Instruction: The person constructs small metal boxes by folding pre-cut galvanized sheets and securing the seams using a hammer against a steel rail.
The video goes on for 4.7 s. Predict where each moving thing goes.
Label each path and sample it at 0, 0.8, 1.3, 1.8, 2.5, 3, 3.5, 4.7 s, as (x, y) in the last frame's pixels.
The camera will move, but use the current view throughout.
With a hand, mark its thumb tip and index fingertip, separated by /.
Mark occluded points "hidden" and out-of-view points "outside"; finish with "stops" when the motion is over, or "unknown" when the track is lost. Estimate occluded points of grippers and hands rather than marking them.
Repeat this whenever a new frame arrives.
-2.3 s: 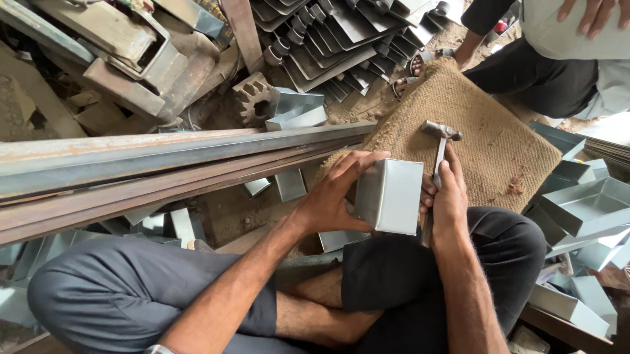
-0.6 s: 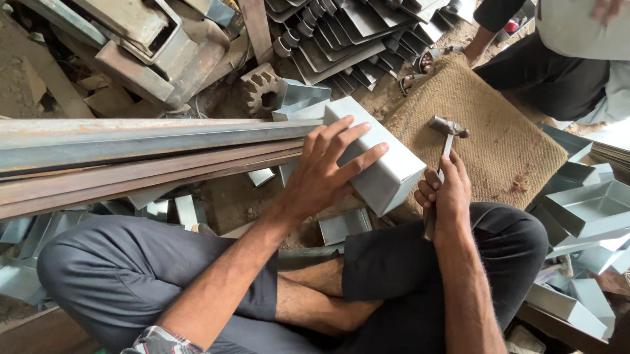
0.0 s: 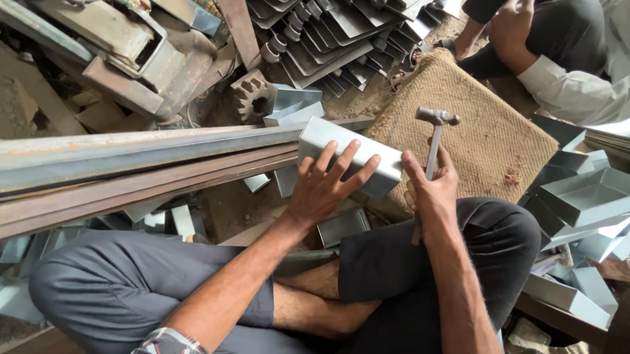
folded galvanized metal box: (349, 157) (368, 186) (368, 183) (363, 179) (365, 178) (363, 178) (362, 179) (377, 140)
ball-peen hammer: (433, 148) (430, 148) (436, 139) (422, 178) (524, 187) (475, 170) (496, 188) (421, 183)
left hand: (357, 175)/(376, 163) (364, 202)/(356, 169) (377, 204)/(357, 180) (370, 196)/(345, 177) (369, 197)/(346, 176) (368, 198)/(345, 177) (376, 173)/(375, 160) (390, 189)/(349, 116)
right hand: (410, 153)/(429, 146) (391, 166)/(431, 140) (399, 159)/(435, 130) (426, 216)/(440, 170) (466, 238)/(509, 198) (447, 224)/(481, 182) (472, 231)/(512, 190) (417, 233)/(429, 185)

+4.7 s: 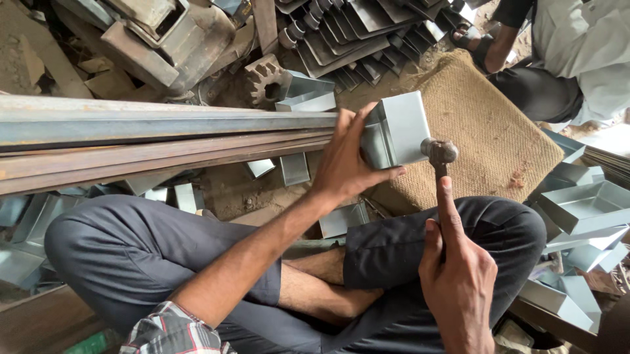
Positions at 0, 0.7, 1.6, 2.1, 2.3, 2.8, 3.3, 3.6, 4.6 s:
folded galvanized metal box: (396, 132) (398, 133) (396, 132) (390, 153) (392, 139) (397, 136) (403, 135) (399, 135) (397, 132)
ball-peen hammer: (441, 175) (485, 184) (456, 218) (463, 215) (462, 214) (558, 210) (515, 175) (462, 168) (431, 179)
left hand: (404, 180)/(371, 105) (407, 179)/(374, 111) (405, 179)/(375, 107) (394, 167)/(370, 129) (401, 175)/(370, 122) (405, 184)/(370, 116) (408, 183)/(375, 113) (409, 182)/(377, 114) (406, 181)/(372, 110)
right hand: (431, 223)/(448, 178) (453, 240)/(476, 199) (441, 254)/(464, 217) (443, 247)/(472, 216) (443, 249)/(471, 216) (514, 260)/(555, 216) (489, 233)/(517, 180) (467, 231)/(482, 179) (435, 225)/(446, 179)

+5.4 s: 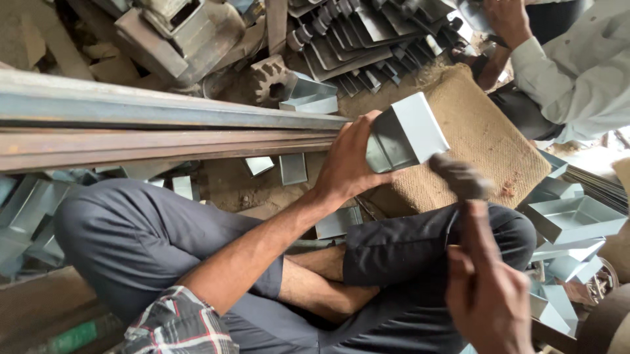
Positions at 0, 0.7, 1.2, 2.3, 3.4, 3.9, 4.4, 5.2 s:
folded galvanized metal box: (406, 135) (398, 170) (387, 182) (392, 177) (398, 175) (399, 173) (391, 162) (400, 171)
ball-peen hammer: (467, 197) (515, 189) (554, 174) (432, 163) (440, 159) (435, 170) (427, 170) (422, 171)
left hand: (407, 182)/(381, 113) (401, 175)/(375, 147) (385, 177)/(350, 166) (396, 190)/(363, 170) (393, 198)/(368, 176) (376, 199)/(369, 163) (362, 152)/(349, 153) (374, 160)/(365, 159)
right hand: (458, 250)/(483, 199) (497, 240)/(535, 196) (513, 219)/(571, 180) (424, 203)/(445, 162) (430, 203)/(452, 157) (421, 210)/(447, 171) (415, 210)/(439, 174) (416, 212)/(435, 177)

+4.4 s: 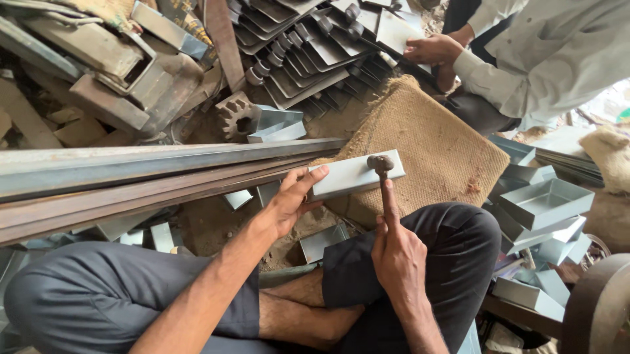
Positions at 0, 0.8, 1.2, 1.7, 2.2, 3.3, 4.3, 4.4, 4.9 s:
folded galvanized metal box: (354, 175) (363, 183) (369, 177) (368, 181) (366, 180) (363, 231) (347, 162) stops
ball-peen hammer: (383, 179) (378, 181) (383, 180) (432, 168) (448, 190) (451, 187) (447, 205) (458, 215) (428, 229)
left hand: (322, 172)/(315, 172) (333, 177)/(330, 177) (339, 176)/(336, 181) (341, 179)/(343, 181) (335, 179)/(325, 178) (351, 262)/(371, 203) (364, 198)/(326, 146) stops
right hand: (380, 220)/(394, 181) (381, 221)/(390, 186) (382, 218)/(391, 181) (407, 214)/(431, 172) (432, 217)/(428, 205) (394, 240)/(424, 208) (429, 255)/(457, 211) (428, 256)/(463, 216) (422, 278)/(441, 233)

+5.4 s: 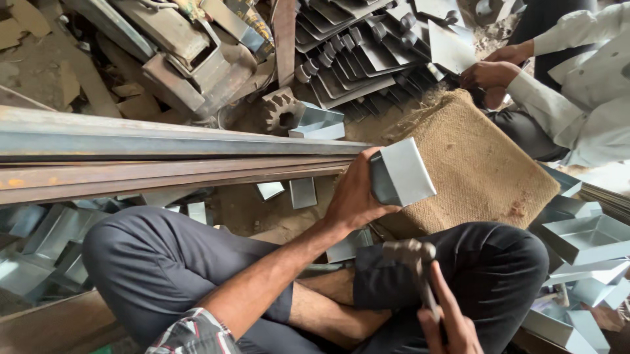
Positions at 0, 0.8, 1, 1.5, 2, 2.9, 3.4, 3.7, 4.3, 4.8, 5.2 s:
folded galvanized metal box: (401, 174) (392, 175) (391, 174) (402, 192) (403, 186) (405, 183) (404, 182) (407, 187) (395, 188) (382, 202) (370, 185)
ball-peen hammer: (422, 277) (447, 267) (446, 268) (451, 261) (611, 292) (550, 156) (539, 174) (510, 224) (501, 238) (497, 240) (493, 239)
left hand: (408, 213)/(380, 151) (393, 196)/(390, 161) (389, 193)/(393, 161) (400, 224)/(396, 158) (401, 221)/(395, 153) (400, 219)/(395, 153) (402, 219)/(395, 154) (405, 215)/(402, 158) (404, 220)/(391, 163) (365, 184)/(379, 172) (375, 155)/(367, 153)
right hand: (427, 307)/(438, 266) (440, 299)/(457, 262) (438, 299)/(457, 265) (444, 293)/(461, 257) (496, 234)/(510, 179) (517, 205)/(543, 152) (513, 222)/(545, 177) (497, 259)/(528, 224) (486, 268)/(518, 241) (480, 270)/(509, 242) (478, 271)/(506, 242)

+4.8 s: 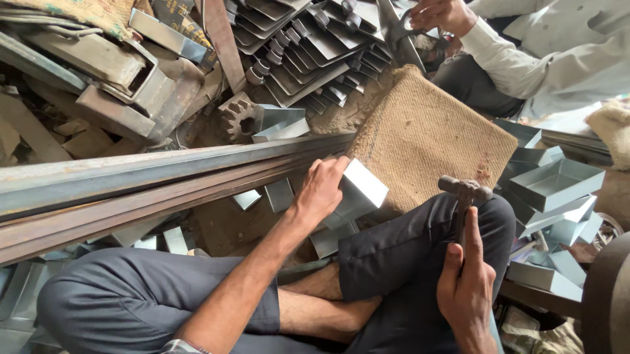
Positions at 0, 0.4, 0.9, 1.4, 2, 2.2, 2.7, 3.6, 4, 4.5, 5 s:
folded galvanized metal box: (352, 194) (334, 181) (340, 184) (359, 195) (369, 194) (374, 191) (372, 190) stops
ball-peen hammer: (464, 209) (460, 210) (459, 214) (438, 208) (409, 168) (418, 160) (419, 154) (397, 155) (387, 153) (390, 153) (385, 150)
left hand: (331, 179)/(343, 165) (331, 150)/(324, 149) (366, 177)/(339, 157) (379, 176)/(350, 147) (377, 180)/(356, 158) (377, 180)/(355, 155) (374, 178)/(354, 156) stops
right hand: (454, 243)/(476, 209) (452, 244)/(473, 210) (449, 246)/(472, 212) (438, 239)/(454, 201) (413, 203)/(417, 159) (420, 199)/(425, 153) (419, 193)/(423, 147) (401, 184)/(408, 140) (407, 181)/(420, 133) (408, 178)/(418, 131) (403, 189)/(404, 144)

